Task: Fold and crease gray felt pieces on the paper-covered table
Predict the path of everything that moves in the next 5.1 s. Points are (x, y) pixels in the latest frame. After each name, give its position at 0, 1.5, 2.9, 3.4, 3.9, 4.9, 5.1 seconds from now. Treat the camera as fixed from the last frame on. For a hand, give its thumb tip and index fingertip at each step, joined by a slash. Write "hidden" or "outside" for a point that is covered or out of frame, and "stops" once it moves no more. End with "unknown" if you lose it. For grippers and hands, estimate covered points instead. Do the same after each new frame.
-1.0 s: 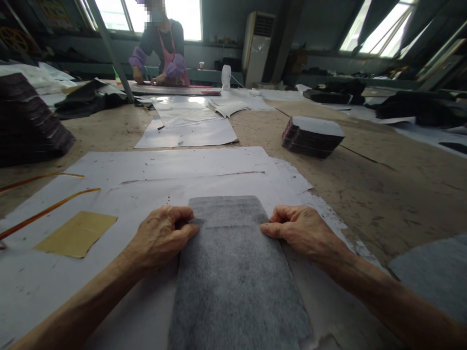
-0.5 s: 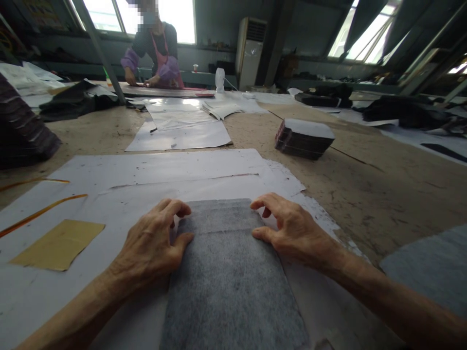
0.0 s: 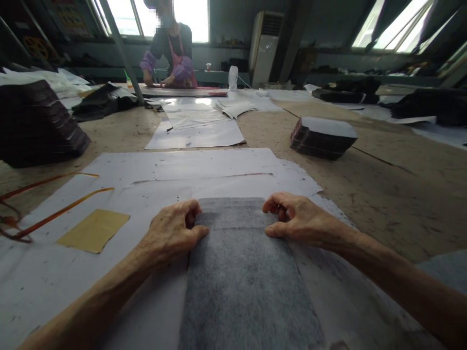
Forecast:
right hand: (268, 230)/(265, 214) (272, 225)/(285, 232) (270, 228)/(269, 220) (268, 226)/(280, 229) (274, 235)/(285, 244) (277, 240)/(289, 245) (277, 240)/(290, 243)

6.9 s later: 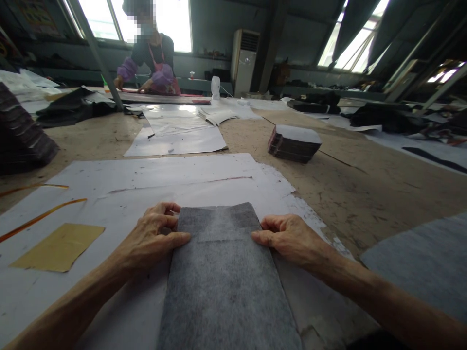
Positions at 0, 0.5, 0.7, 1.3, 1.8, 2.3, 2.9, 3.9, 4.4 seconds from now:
gray felt piece with notched corners: (225, 279) (224, 278) (225, 279) (225, 281) (224, 276) (223, 274) (226, 269) (225, 276) (224, 287)
left hand: (189, 232)/(183, 242) (190, 230)/(180, 243) (191, 232)/(178, 244) (191, 233)/(171, 247) (192, 234)/(172, 249) (190, 234)/(169, 248) (186, 231)/(175, 250) (186, 234)/(174, 250) (184, 232)/(173, 246)
right hand: (255, 234)/(259, 242) (258, 236)/(271, 244) (260, 237)/(274, 246) (262, 243)/(273, 247) (264, 244)/(278, 251) (263, 244)/(278, 250) (262, 242)/(278, 251) (262, 243)/(273, 246) (246, 264)/(242, 226)

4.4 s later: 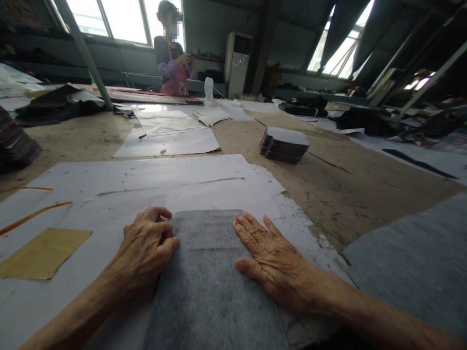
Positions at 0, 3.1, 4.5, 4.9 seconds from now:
gray felt piece with notched corners: (215, 285) (227, 252) hidden (212, 248)
right hand: (236, 261)/(234, 225) (237, 213)/(239, 212) unknown

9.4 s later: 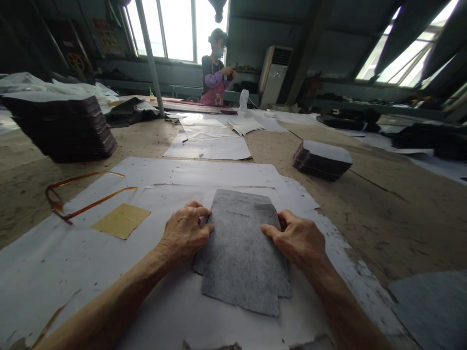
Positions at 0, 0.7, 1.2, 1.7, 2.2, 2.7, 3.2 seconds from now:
left hand: (211, 224)/(214, 218) (211, 224)/(219, 216) (211, 225)/(218, 217) (209, 226)/(218, 218) (240, 242)/(234, 212) (216, 215)/(209, 200) (213, 215)/(207, 202)
right hand: (267, 223)/(274, 224) (267, 225)/(268, 217) (274, 223)/(274, 229) (273, 223)/(274, 226) (241, 233)/(246, 211) (269, 219)/(275, 209) (255, 222)/(260, 206)

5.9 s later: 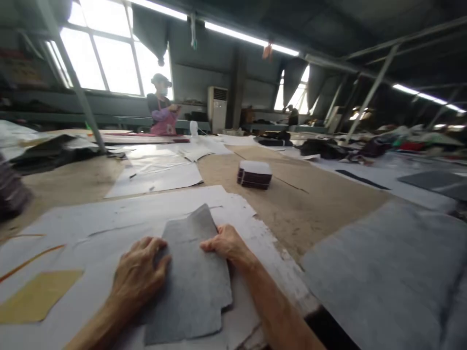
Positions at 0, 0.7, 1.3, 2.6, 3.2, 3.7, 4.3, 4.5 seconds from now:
gray felt piece with notched corners: (190, 272) (185, 263) (185, 262) (182, 268) (181, 267) (180, 268) (181, 275) (186, 274)
left hand: (164, 254)/(164, 247) (157, 244)/(161, 227) (159, 242)/(165, 227) (162, 247)/(164, 231) (161, 246)/(163, 230) (163, 246)/(164, 230) (167, 250)/(169, 235) (167, 250)/(171, 233)

